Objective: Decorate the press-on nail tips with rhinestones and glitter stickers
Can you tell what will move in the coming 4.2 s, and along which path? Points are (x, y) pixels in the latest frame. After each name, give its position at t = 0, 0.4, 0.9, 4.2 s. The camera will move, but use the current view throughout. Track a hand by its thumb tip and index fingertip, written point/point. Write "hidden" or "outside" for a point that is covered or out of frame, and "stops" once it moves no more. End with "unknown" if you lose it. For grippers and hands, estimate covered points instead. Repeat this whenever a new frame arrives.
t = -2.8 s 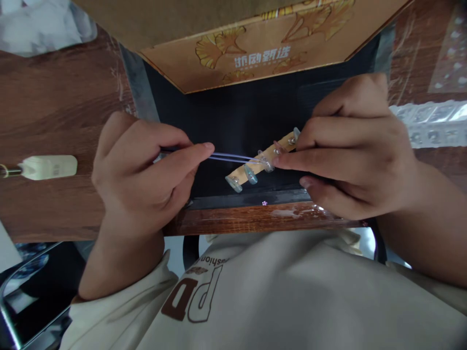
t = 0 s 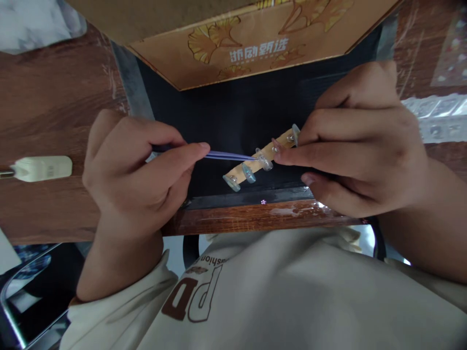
purple tweezers: (211, 154) (211, 153) (210, 148) (147, 194)
left hand: (187, 160)/(208, 149) (188, 156)/(207, 148) (184, 151)/(199, 139) outside
right hand: (303, 171)/(282, 166) (304, 169)/(284, 168) (324, 166)/(295, 163) (382, 249)/(419, 271)

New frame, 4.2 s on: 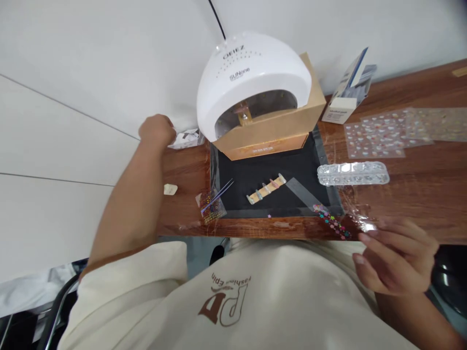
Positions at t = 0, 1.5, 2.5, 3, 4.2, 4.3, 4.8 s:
small white wipe: hidden (270, 183) (268, 184) (263, 176) hidden hidden hidden
left hand: (182, 123)/(176, 117) (268, 189)/(268, 191) (267, 187)/(266, 190) (261, 178)/(261, 182) (181, 126)/(175, 124) (181, 125)/(174, 123) (213, 192)/(211, 186)
right hand: (351, 250)/(350, 245) (264, 216)/(266, 190) (265, 215)/(265, 189) (265, 215)/(265, 189) (265, 218)/(265, 191) (265, 218)/(264, 190) (270, 224)/(273, 204)

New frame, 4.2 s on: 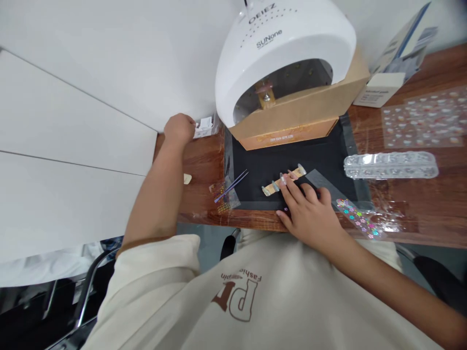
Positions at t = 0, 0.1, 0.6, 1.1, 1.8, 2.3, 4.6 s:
purple tweezers: (231, 187) (231, 187) (231, 187) (236, 181) (240, 201) (250, 216) (291, 219)
clear strip of colorful flower stickers: (344, 205) (344, 205) (344, 205) (344, 205) (344, 205) (341, 197) (382, 211)
left hand: (193, 112)/(188, 111) (193, 112)/(186, 109) (226, 181)/(224, 175) (234, 183)/(233, 183) (234, 207)/(235, 201) (247, 220)/(249, 215) (286, 223)/(292, 219)
right hand: (280, 209)/(281, 181) (280, 210)/(281, 181) (286, 216)/(290, 195) (331, 237)/(330, 232) (364, 220)/(367, 212) (345, 210)/(355, 200) (406, 239)/(428, 238)

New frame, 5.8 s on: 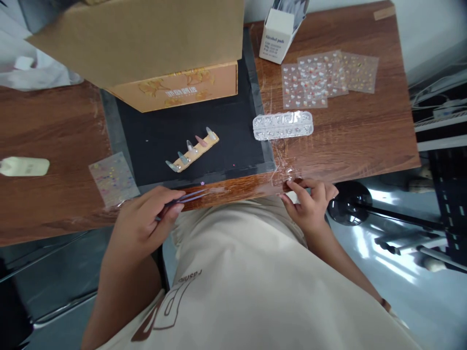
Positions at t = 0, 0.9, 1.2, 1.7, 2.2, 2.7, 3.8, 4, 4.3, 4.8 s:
purple tweezers: (182, 199) (119, 166) (110, 179) stops
clear strip of colorful flower stickers: (290, 180) (283, 172) (257, 189) (243, 222) (234, 228) (233, 227) (236, 201) (243, 202) (235, 200) (230, 201)
left hand: (179, 205)/(185, 196) (119, 171)/(114, 172) (106, 188)/(98, 174) (233, 221)/(235, 214) (231, 239)/(229, 232) (228, 234)/(226, 235) (223, 226)/(221, 224) (222, 225)/(220, 226) (224, 226)/(222, 233) (223, 232)/(220, 237)
right hand: (280, 194)/(286, 184) (284, 181)/(278, 198) (254, 194)/(244, 201) (239, 226)/(253, 244) (239, 237)/(228, 244) (238, 232)/(233, 242) (227, 224)/(234, 238) (230, 226)/(226, 236) (228, 224)/(229, 234) (224, 224)/(229, 237)

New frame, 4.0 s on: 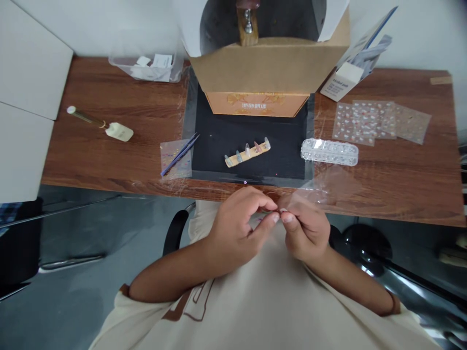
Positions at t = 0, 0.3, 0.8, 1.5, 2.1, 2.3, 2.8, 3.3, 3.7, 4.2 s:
clear strip of colorful flower stickers: (299, 199) (290, 196) (285, 197) (280, 212) (282, 203) (290, 201) (289, 201) (294, 201) (286, 203) (290, 220)
left hand: (275, 214)/(274, 214) (274, 216)/(272, 221) (270, 222)/(269, 225) (271, 228)/(266, 235) (265, 223)/(270, 226) (280, 230)/(276, 228) (282, 229)/(277, 227) (281, 229)/(279, 228) (278, 229)/(272, 234) (273, 232)/(266, 244)
right hand: (282, 217)/(276, 225) (280, 215)/(277, 224) (277, 214)/(278, 227) (278, 223)/(286, 237) (282, 224)/(288, 237) (283, 225)/(288, 237) (283, 223)/(283, 234) (285, 226)/(281, 236) (284, 225)/(285, 239) (294, 227)/(298, 242)

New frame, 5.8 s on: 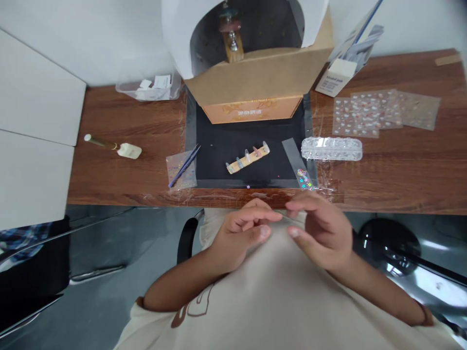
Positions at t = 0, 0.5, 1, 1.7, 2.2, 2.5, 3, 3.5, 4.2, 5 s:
tiny nail sticker: (280, 217) (280, 220) (281, 215) (281, 226) (276, 231) (274, 218) hidden hidden hidden hidden
left hand: (275, 230)/(283, 221) (270, 232)/(284, 221) (270, 229)/(284, 218) (272, 235)/(280, 232) (269, 233)/(274, 234) (267, 220)/(269, 224) (263, 216)/(262, 221) (272, 215)/(266, 212) (243, 191)/(243, 194) (240, 150)/(234, 149)
right hand: (289, 231)/(289, 213) (279, 223)/(280, 223) (279, 221)/(282, 224) (276, 229)/(281, 236) (273, 230)/(280, 235) (272, 222)/(276, 226) (269, 214)/(273, 220) (268, 213)/(270, 218) (281, 197)/(281, 202) (261, 167)/(270, 150)

